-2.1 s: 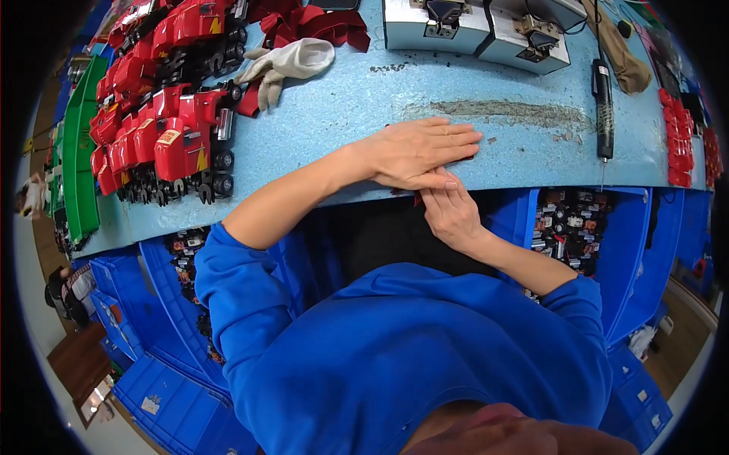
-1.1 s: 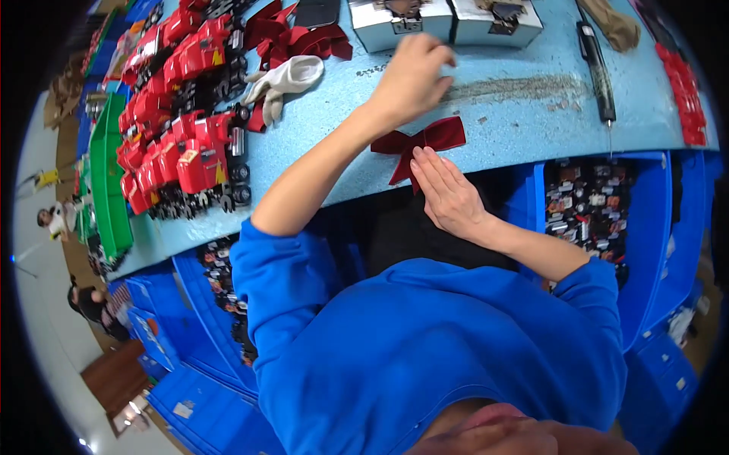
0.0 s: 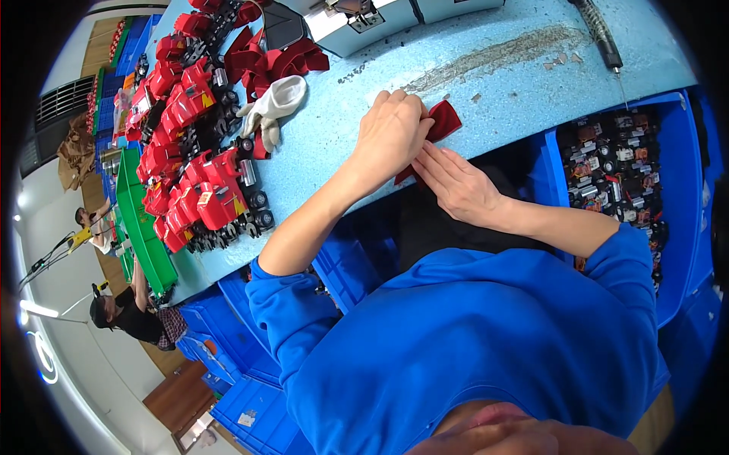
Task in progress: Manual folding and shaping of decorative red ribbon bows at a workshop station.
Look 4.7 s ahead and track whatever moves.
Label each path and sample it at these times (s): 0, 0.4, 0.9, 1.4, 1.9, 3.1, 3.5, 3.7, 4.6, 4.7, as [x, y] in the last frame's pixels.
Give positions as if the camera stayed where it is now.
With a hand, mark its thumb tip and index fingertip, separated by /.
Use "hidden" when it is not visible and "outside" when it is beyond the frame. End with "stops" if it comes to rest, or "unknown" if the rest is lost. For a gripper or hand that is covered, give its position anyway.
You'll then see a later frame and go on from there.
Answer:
dark red velvet bow: [433, 125] [436, 123] [422, 133] [407, 139] [404, 139] [407, 133] [413, 135] [334, 12] outside outside
left hand: [428, 123]/[417, 117] [425, 117]/[419, 113] [412, 119]/[416, 100] [389, 137]/[369, 90] [395, 183]/[390, 136] [385, 141]/[363, 122] [389, 131]/[382, 122] [284, 34]/[271, 30] outside outside
right hand: [441, 186]/[419, 159] [441, 189]/[418, 161] [441, 190]/[421, 160] [443, 200]/[420, 160] [426, 175]/[404, 143] [445, 122]/[437, 94] [430, 133]/[403, 98] outside outside outside

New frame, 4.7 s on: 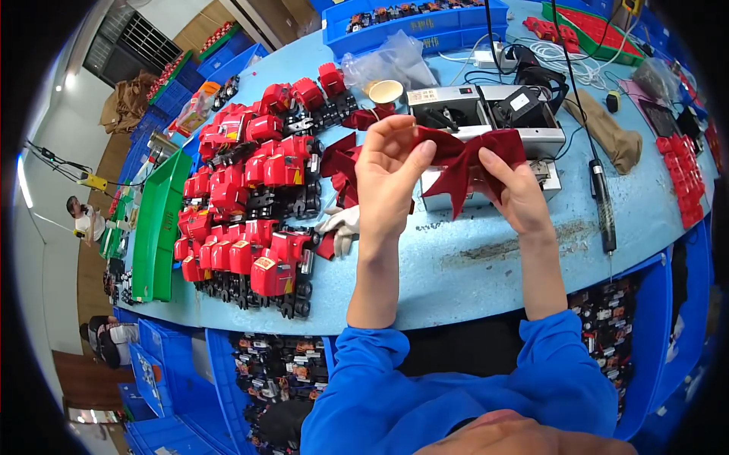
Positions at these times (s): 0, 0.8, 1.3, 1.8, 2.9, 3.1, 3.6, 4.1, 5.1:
dark red velvet bow: [469, 154] [437, 168] [449, 156] [451, 158] [489, 237] [479, 217] [484, 220] [467, 186] [451, 159]
left hand: [430, 145]/[410, 119] [398, 136]/[372, 112] [429, 149]/[430, 135] [434, 168]/[426, 160] [466, 231]/[478, 222] [453, 213]/[462, 206] [458, 212]/[470, 200] [450, 174]/[445, 172] [409, 139]/[414, 130]
right hand: [487, 149]/[471, 141] [420, 190]/[421, 196] [435, 170]/[429, 169] [462, 170]/[467, 111] [503, 227]/[515, 227] [499, 211]/[512, 213] [502, 231]/[517, 222] [476, 183]/[463, 157] [505, 165]/[471, 129]

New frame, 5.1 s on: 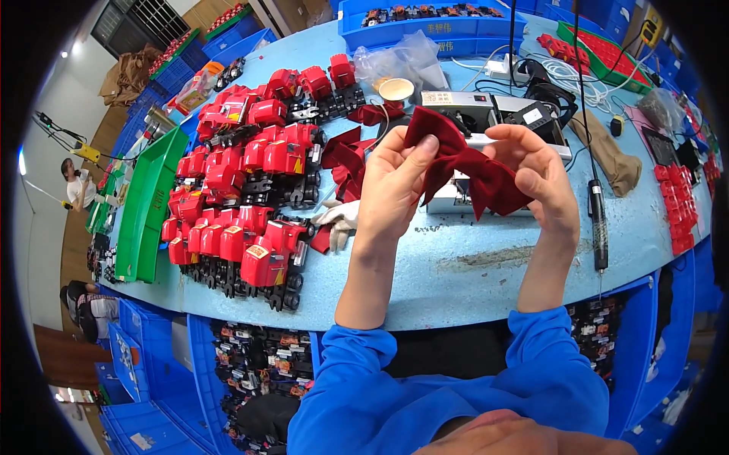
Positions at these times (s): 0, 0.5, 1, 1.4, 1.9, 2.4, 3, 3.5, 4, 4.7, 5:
dark red velvet bow: [469, 162] [469, 161] [472, 172] [471, 170] [474, 158] [449, 139] [470, 141] [449, 122] [454, 133] [461, 139] [449, 143]
left hand: [430, 137]/[433, 128] [442, 146]/[440, 141] [460, 188]/[453, 164] [459, 191]/[449, 170] [454, 160]/[450, 143] [425, 142]/[429, 138] [420, 128]/[442, 135] [396, 121]/[421, 122] [406, 125]/[426, 125] [417, 126]/[433, 125] [452, 151]/[444, 145]
right hand: [524, 174]/[489, 135] [471, 175]/[471, 157] [474, 174]/[489, 136] [489, 165]/[519, 126] [500, 152]/[491, 155] [570, 126]/[535, 134] [528, 126]/[504, 123] [531, 127]/[489, 117] [514, 136]/[511, 120] [488, 150]/[484, 128] [471, 167]/[470, 138]

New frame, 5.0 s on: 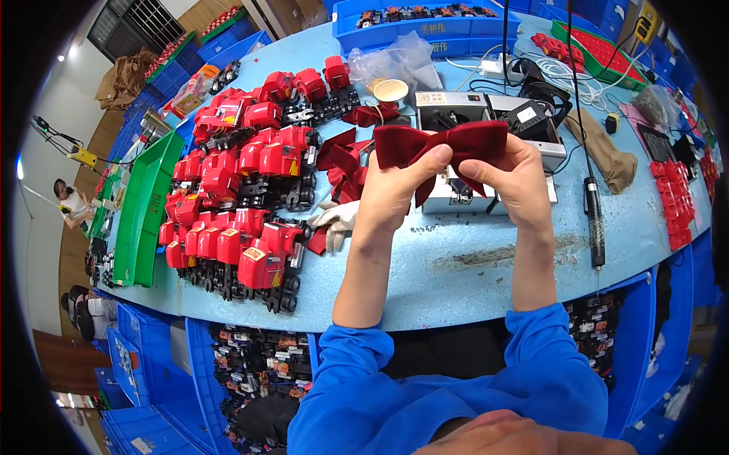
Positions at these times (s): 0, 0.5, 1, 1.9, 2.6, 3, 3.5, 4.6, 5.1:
dark red velvet bow: [442, 143] [407, 131] [432, 136] [451, 142] [410, 125] [482, 135] [495, 128] [494, 134] [512, 128]
left hand: [445, 151]/[437, 145] [420, 129]/[416, 128] [432, 137]/[426, 136] [462, 145]/[456, 138] [411, 127]/[408, 132] [406, 134]/[387, 110] [321, 447]/outside outside [315, 413]/[302, 411]
right hand: [464, 167]/[463, 138] [429, 186]/[438, 159] [465, 153]/[451, 143] [451, 160]/[456, 137] [491, 153]/[493, 138] [502, 135]/[496, 126] [522, 125]/[513, 116] [521, 136]/[514, 120] [545, 138]/[529, 113]

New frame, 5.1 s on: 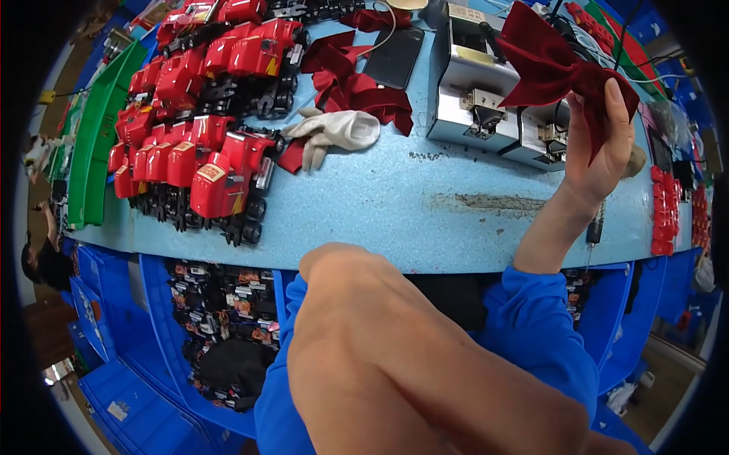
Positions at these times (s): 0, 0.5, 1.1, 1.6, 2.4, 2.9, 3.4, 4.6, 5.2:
dark red velvet bow: [581, 77] [523, 146] [571, 207] [561, 214] stops
dark red ribbon strip: [382, 102] [382, 102] [382, 102] [382, 102] [365, 89] [385, 107] [443, 86] [524, 250] [552, 271]
left hand: outside outside outside outside [166, 418]/[180, 445] [237, 427]/outside outside [453, 288]/[450, 282] [560, 277]/[551, 261]
right hand: [616, 107]/[605, 73] [552, 145]/[551, 129] [580, 210]/[602, 199] [437, 176]/[438, 144] [380, 114]/[376, 94] [387, 105]/[384, 96] [461, 83]/[438, 68] [605, 245]/[610, 241] [580, 279]/[582, 192]

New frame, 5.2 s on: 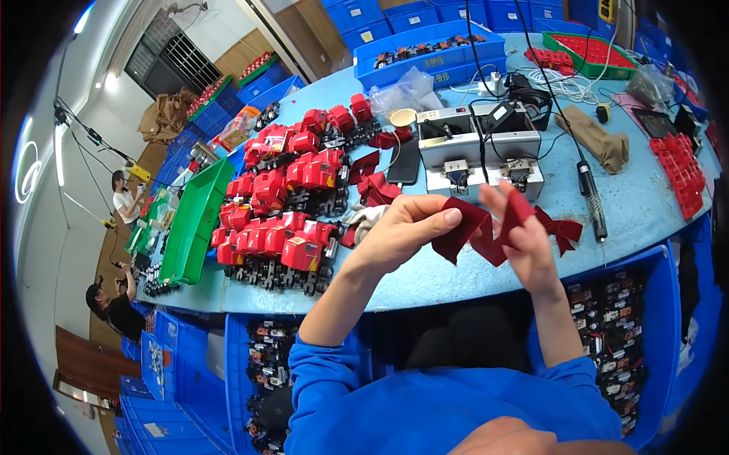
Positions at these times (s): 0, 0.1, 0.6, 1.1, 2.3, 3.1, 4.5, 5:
dark red ribbon strip: [478, 227] [475, 224] [458, 234] [472, 232] [469, 238] [463, 244] [465, 250] [468, 293]
left hand: [454, 214]/[468, 219] [457, 213]/[474, 215] [451, 236]/[456, 222] [457, 224]/[470, 218] [449, 212]/[467, 211] [450, 235]/[455, 215] [453, 236]/[463, 221] [450, 272]/[469, 248]
right hand: [515, 230]/[502, 183] [474, 247]/[476, 188] [474, 237]/[471, 199] [474, 237]/[456, 219] [492, 220]/[461, 224] [463, 243]/[445, 235] [466, 255]/[456, 243] [487, 286]/[483, 266]

